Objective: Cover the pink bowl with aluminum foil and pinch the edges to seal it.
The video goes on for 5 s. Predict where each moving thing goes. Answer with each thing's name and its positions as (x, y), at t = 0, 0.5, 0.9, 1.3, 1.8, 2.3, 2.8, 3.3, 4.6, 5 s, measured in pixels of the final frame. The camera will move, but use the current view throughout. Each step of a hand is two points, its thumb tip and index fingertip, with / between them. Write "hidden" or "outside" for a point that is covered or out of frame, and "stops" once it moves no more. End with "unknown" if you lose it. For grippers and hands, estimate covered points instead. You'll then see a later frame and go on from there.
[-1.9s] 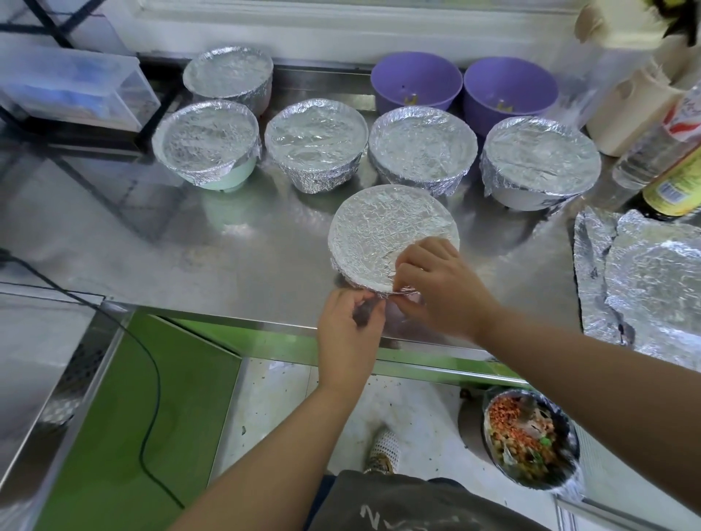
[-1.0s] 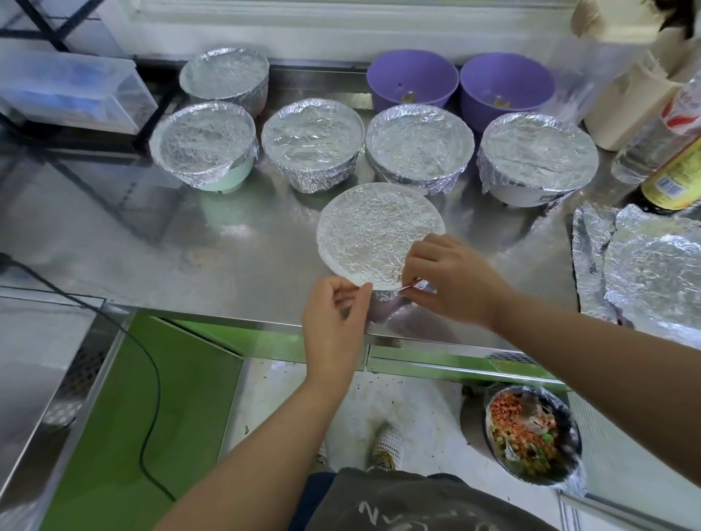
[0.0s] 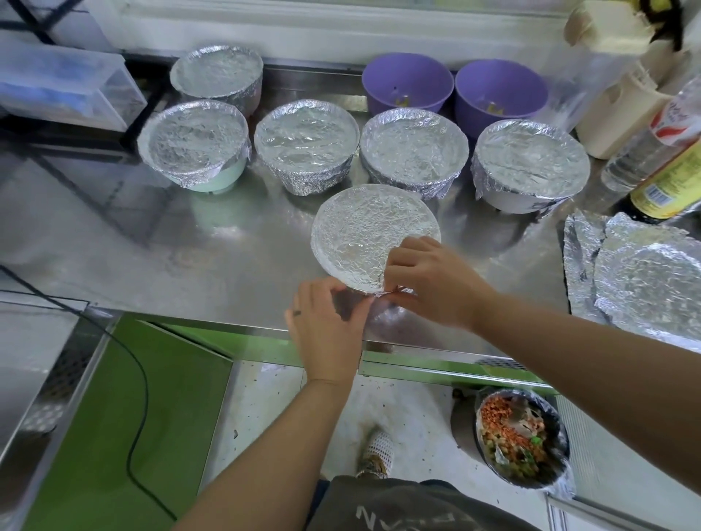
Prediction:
left hand: (372, 297)/(345, 294) (361, 294)/(349, 290) (356, 293)/(350, 286) (355, 313)/(351, 308) (396, 302)/(371, 294) (374, 299)/(377, 298) (371, 297)/(376, 300) (372, 301)/(373, 300) (312, 276)/(307, 264) (414, 308)/(388, 298)
right hand: (381, 295)/(395, 293) (374, 284)/(386, 293) (367, 290)/(380, 291) (408, 300)/(396, 275) (390, 284)/(398, 283) (384, 289)/(394, 285) (375, 289)/(384, 290) (374, 289)/(385, 291) (404, 295)/(400, 280) (398, 290)/(402, 287)

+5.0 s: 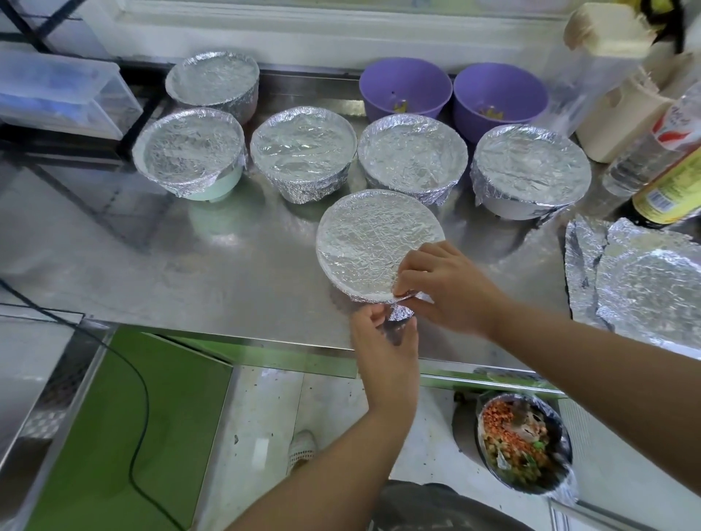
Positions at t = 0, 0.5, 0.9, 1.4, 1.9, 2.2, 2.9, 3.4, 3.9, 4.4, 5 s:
left hand: (413, 319)/(388, 309) (405, 312)/(376, 305) (389, 316)/(389, 319) (377, 315)/(383, 324) (365, 313)/(368, 311) (367, 308)/(357, 311) (358, 304)/(351, 290) (366, 293)/(361, 293) (355, 287)/(346, 285) (371, 293)/(362, 291) (369, 299)/(369, 291)
right hand: (397, 301)/(401, 298) (395, 302)/(399, 299) (391, 303)/(399, 299) (380, 312)/(379, 305) (380, 300)/(384, 303) (379, 302)/(385, 300) (377, 295)/(382, 301) (378, 297)/(384, 305) (381, 300)/(386, 306) (381, 296)/(384, 288) (383, 332)/(365, 304)

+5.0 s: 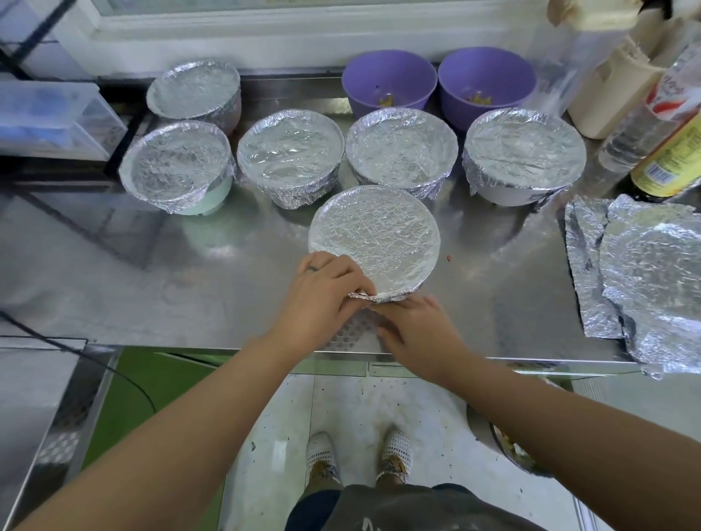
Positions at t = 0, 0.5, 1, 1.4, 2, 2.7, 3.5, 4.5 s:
pink bowl covered with aluminum foil: (373, 245) (371, 246) (367, 248) (366, 248) (362, 246) (357, 248) (359, 254) (359, 254)
left hand: (370, 301)/(369, 292) (350, 293)/(354, 289) (360, 314)/(360, 286) (367, 300)/(366, 279) (357, 301)/(364, 308) (360, 301)/(362, 279) (308, 257)/(340, 257) (372, 304)/(368, 303)
right hand: (387, 332)/(366, 304) (397, 335)/(386, 333) (401, 301)/(397, 289) (402, 297)/(390, 293) (420, 239)/(394, 281) (410, 245)/(402, 259) (409, 238)/(391, 250) (382, 290)/(399, 287)

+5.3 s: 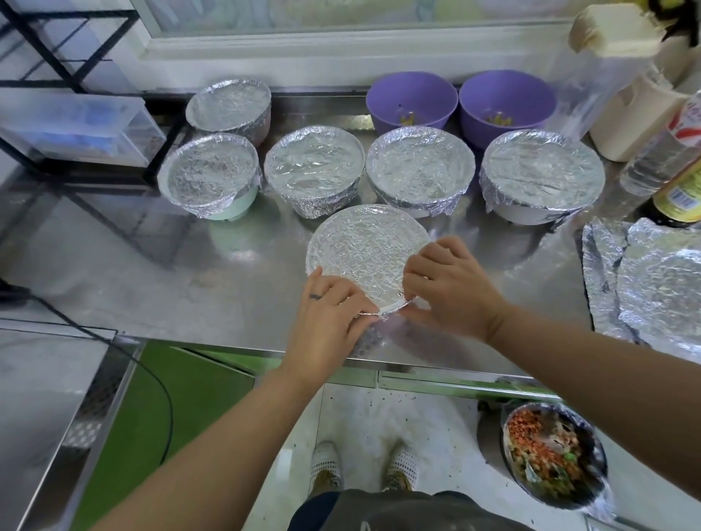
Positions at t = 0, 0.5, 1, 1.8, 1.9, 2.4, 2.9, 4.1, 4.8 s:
left hand: (375, 312)/(370, 313) (370, 315)/(370, 311) (377, 322)/(369, 313) (353, 305)/(350, 305) (347, 305)/(346, 306) (361, 309)/(359, 311) (365, 307)/(363, 311) (360, 308)/(357, 308) (353, 327)/(352, 328)
right hand: (396, 295)/(416, 290) (387, 302)/(405, 296) (380, 297)/(393, 294) (385, 298)/(401, 305) (379, 301)/(395, 308) (390, 302)/(401, 303) (377, 302)/(393, 306) (387, 306)/(397, 312) (399, 308)/(404, 307)

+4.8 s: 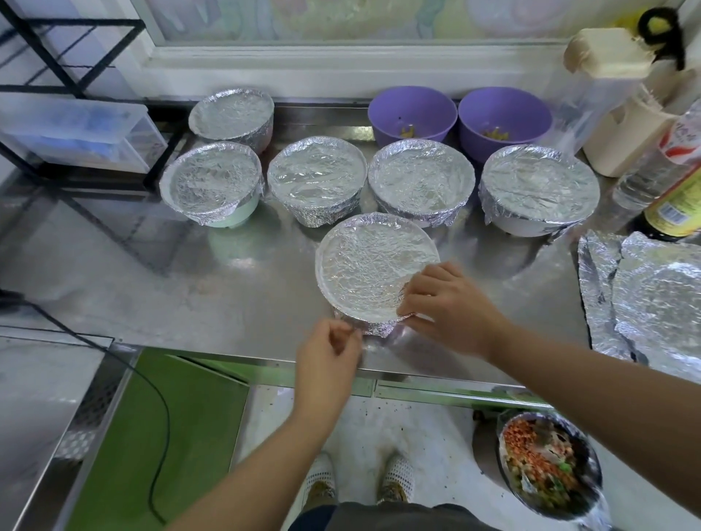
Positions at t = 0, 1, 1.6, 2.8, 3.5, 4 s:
left hand: (355, 336)/(355, 337) (345, 325)/(350, 319) (348, 337)/(351, 316) (343, 325)/(346, 324) (357, 319)/(364, 312) (355, 302)/(365, 297)
right hand: (401, 318)/(406, 317) (393, 323)/(399, 320) (383, 341)/(398, 346) (392, 343)/(403, 347) (387, 325)/(400, 312) (390, 320)/(395, 307)

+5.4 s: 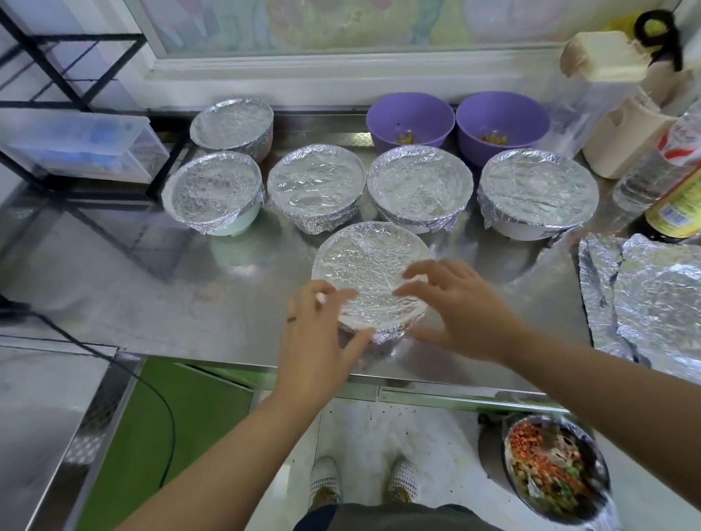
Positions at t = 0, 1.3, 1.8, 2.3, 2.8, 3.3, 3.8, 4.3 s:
left hand: (371, 329)/(354, 292) (379, 333)/(366, 328) (370, 338)/(360, 323) (381, 331)/(370, 328) (368, 338)/(368, 332) (364, 342)/(358, 332) (376, 349)/(366, 297) (381, 349)/(372, 290)
right hand: (404, 333)/(396, 291) (379, 334)/(386, 328) (405, 347)/(388, 307) (389, 318)/(387, 313) (387, 320)/(395, 329) (376, 329)/(386, 330) (377, 288)/(382, 246) (407, 265)/(413, 232)

